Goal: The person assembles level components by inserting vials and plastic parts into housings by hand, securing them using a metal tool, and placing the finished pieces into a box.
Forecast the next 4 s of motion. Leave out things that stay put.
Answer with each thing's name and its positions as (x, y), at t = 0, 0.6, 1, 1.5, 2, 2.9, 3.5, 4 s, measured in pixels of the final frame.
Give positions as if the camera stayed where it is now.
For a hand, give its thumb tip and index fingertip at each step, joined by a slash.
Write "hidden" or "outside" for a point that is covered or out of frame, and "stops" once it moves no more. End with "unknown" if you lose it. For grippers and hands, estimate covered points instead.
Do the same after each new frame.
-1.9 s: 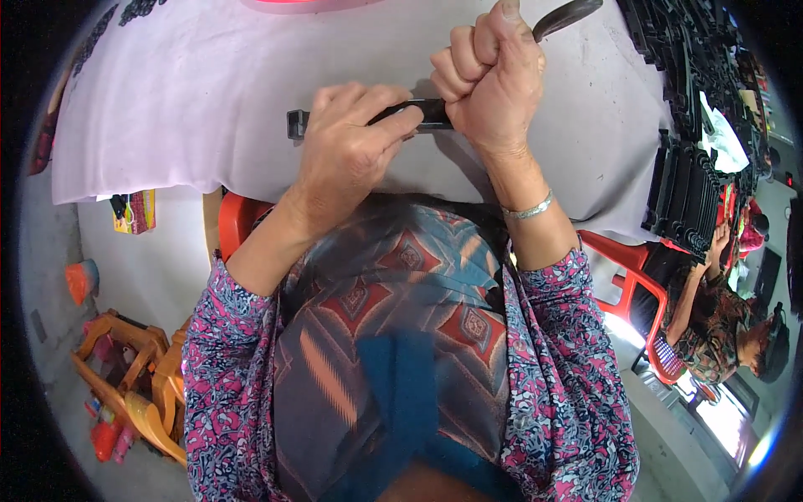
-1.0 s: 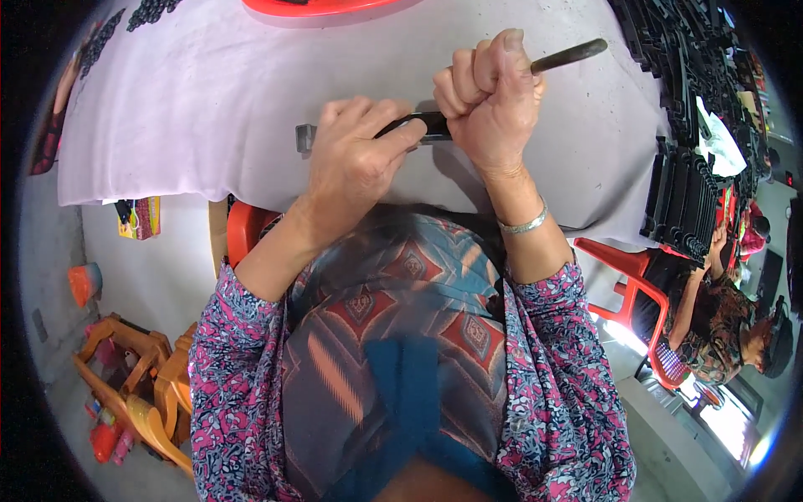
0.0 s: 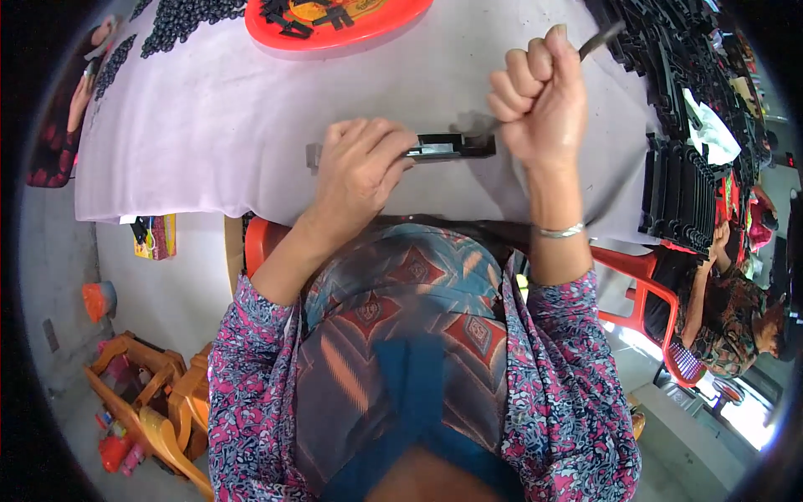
black plastic level housing: (408, 148) (415, 145) (413, 141) (418, 156) (421, 159) stops
metal rod tool with loop handle: (552, 78) (495, 162) (467, 186) (541, 94) (499, 78) (499, 87) (502, 86) (506, 86)
left hand: (404, 161)/(410, 142) (401, 152)/(438, 109) (387, 148)/(414, 98) (404, 178)/(408, 117) (418, 189)/(423, 154) (407, 187)/(427, 157) stops
right hand: (549, 30)/(545, 87) (474, 147)/(469, 179) (443, 175)/(430, 208) (593, 48)/(555, 94) (538, 27)/(511, 80) (542, 39)/(512, 91) unknown

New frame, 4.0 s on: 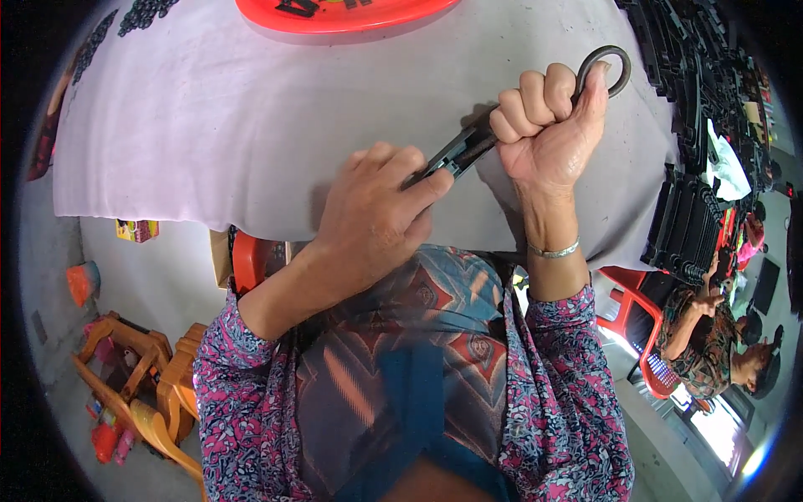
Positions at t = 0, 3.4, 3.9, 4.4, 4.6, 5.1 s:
black plastic level housing: (437, 168) (408, 151) (408, 151) (415, 162) (422, 171) (427, 167)
metal rod tool with loop handle: (547, 108) (560, 139) (560, 150) (569, 161) stops
right hand: (606, 65)/(562, 115) (540, 82)/(548, 99) (559, 83)/(568, 87) (473, 177)/(495, 130) (448, 192)/(472, 131) (446, 183)/(466, 122)

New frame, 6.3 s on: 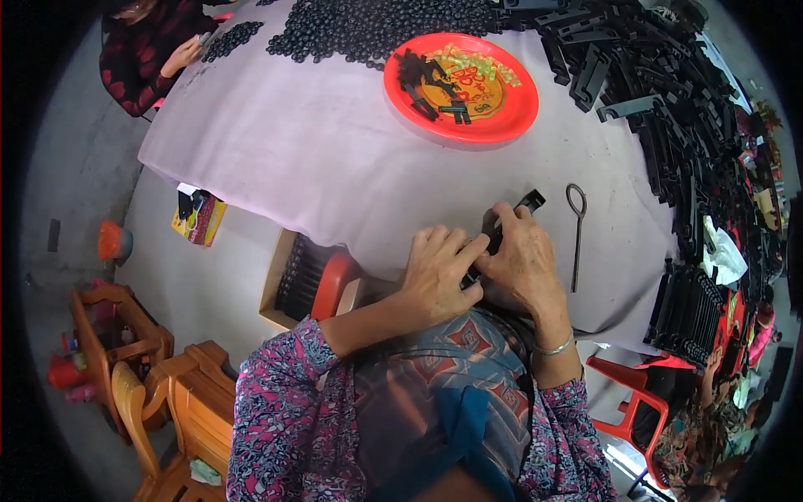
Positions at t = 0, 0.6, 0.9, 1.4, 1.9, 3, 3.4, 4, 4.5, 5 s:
black plastic level housing: (487, 246) (481, 251) (436, 214) (296, 124) stops
left hand: (472, 285)/(483, 240) (470, 278)/(471, 244) (419, 242)/(413, 214) (289, 150)/(277, 134) (290, 154)/(274, 134) (488, 264)/(492, 255) (484, 262)/(491, 257) (482, 266)/(492, 258) (489, 263)/(491, 256) (481, 259)/(489, 252)
right hand: (482, 247)/(499, 222) (505, 240)/(516, 215) (540, 234)/(547, 224) (513, 250)/(530, 270) (525, 242)/(539, 271) (561, 267)/(525, 230) (555, 262)/(520, 232) (553, 261)/(519, 236) (552, 259)/(519, 236) (536, 260)/(513, 238)

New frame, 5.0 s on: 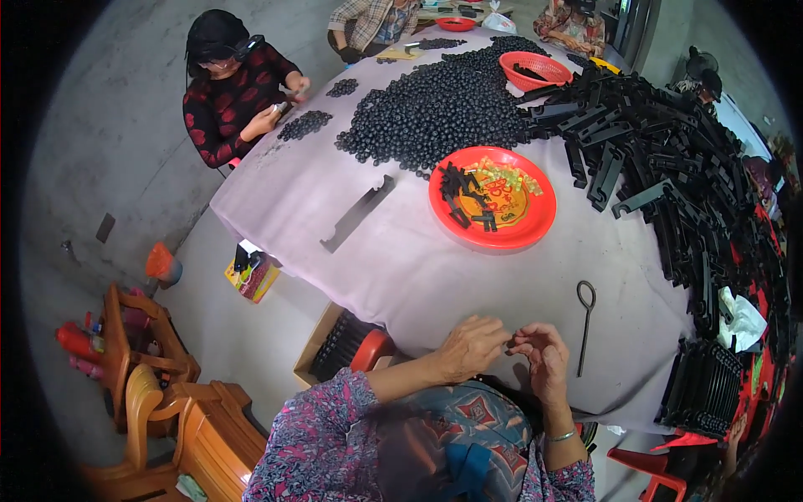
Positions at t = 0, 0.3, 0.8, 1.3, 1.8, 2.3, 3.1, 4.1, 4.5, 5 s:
black plastic level housing: (606, 176) (606, 176) (606, 176) (606, 176) (606, 176) (608, 173) (613, 195) (503, 273) (493, 279) (487, 320)
left hand: (498, 347)/(505, 341) (499, 348)/(506, 342) (502, 354)/(504, 348) (505, 350)/(506, 345) (505, 356)/(507, 350) (498, 361)/(505, 353) (499, 358)/(506, 350) (492, 311)/(480, 280) (503, 325)/(488, 279) (488, 342)/(498, 302)
right hand: (544, 347)/(526, 329) (531, 348)/(521, 333) (526, 349)/(520, 339) (565, 296)/(561, 298) (553, 203)/(556, 198) (593, 191)/(618, 192) (612, 223)/(630, 220) (560, 300)/(544, 305) (508, 346)/(508, 334) (489, 393)/(496, 379)

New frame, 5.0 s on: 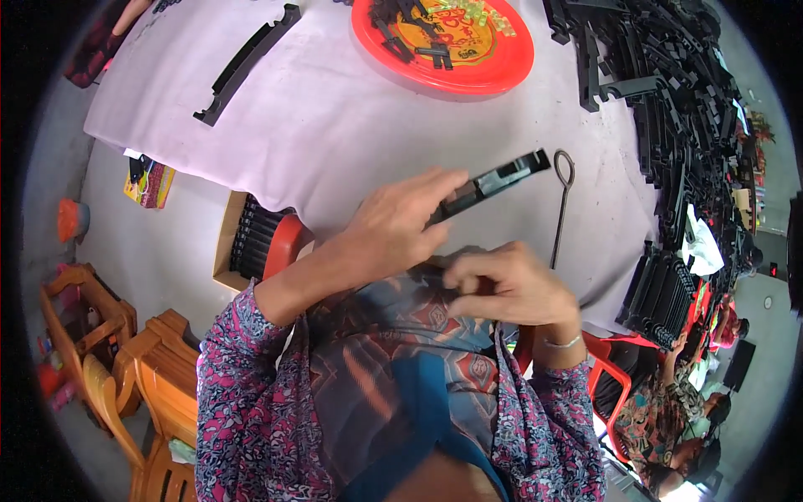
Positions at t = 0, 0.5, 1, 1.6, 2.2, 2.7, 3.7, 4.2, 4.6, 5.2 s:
small green level vial: hidden hidden hidden (490, 60) (502, 189) (467, 202) (456, 198) (454, 195) stops
left hand: (447, 224)/(461, 169) (439, 211)/(462, 196) (438, 207)/(463, 188) (437, 209)/(466, 195) (436, 208)/(448, 177) (435, 208)/(452, 178) (434, 207)/(452, 172) (434, 208)/(452, 171) (446, 204)/(458, 179) (439, 205)/(461, 169)
right hand: (454, 299)/(461, 277) (493, 51)/(494, 46) (502, 32)/(511, 26) (488, 64)/(498, 61) (517, 199)/(507, 180) (481, 213)/(484, 198) (464, 206)/(470, 199) (465, 203)/(473, 200) (465, 199)/(475, 201) (451, 219)/(467, 190)

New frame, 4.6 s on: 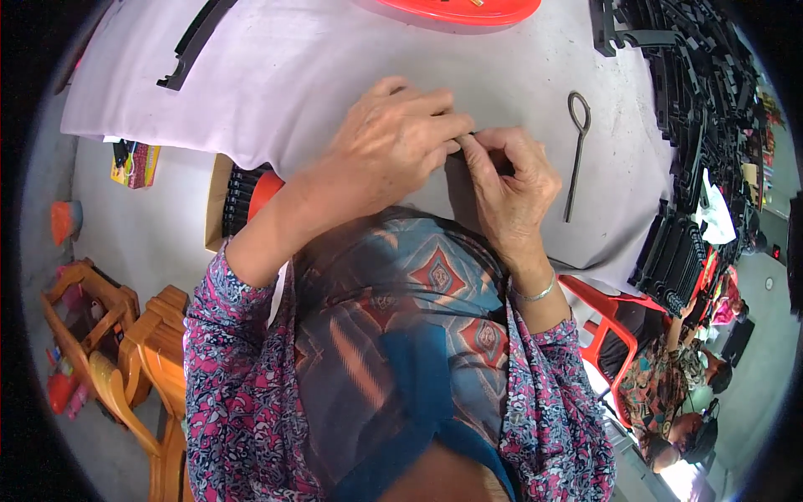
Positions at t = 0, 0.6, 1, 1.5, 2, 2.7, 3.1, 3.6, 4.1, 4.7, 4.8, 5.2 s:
metal rod tool with loop handle: (577, 154) (577, 154) (577, 154) (577, 154) (577, 154) (575, 157) (587, 155) (549, 110) (521, 105) (572, 121) (564, 124) (559, 129)
black plastic level housing: (457, 136) (447, 134) (446, 132) (443, 136) stops
left hand: (445, 147)/(458, 118) (437, 148)/(462, 107) (432, 149)/(443, 131) (431, 149)/(442, 132) (430, 154)/(442, 133) (416, 150)/(426, 121) (425, 153)/(433, 122) stops
right hand: (467, 141)/(479, 143) (451, 164)/(469, 131) (459, 162)/(470, 127) (450, 156)/(453, 140) (513, 141)/(520, 126) (577, 139)/(579, 147) (629, 124)/(610, 131) (655, 96)/(558, 121) (479, 69)/(519, 120) (610, 72)/(594, 127) (589, 72)/(578, 130) (564, 78)/(561, 137)

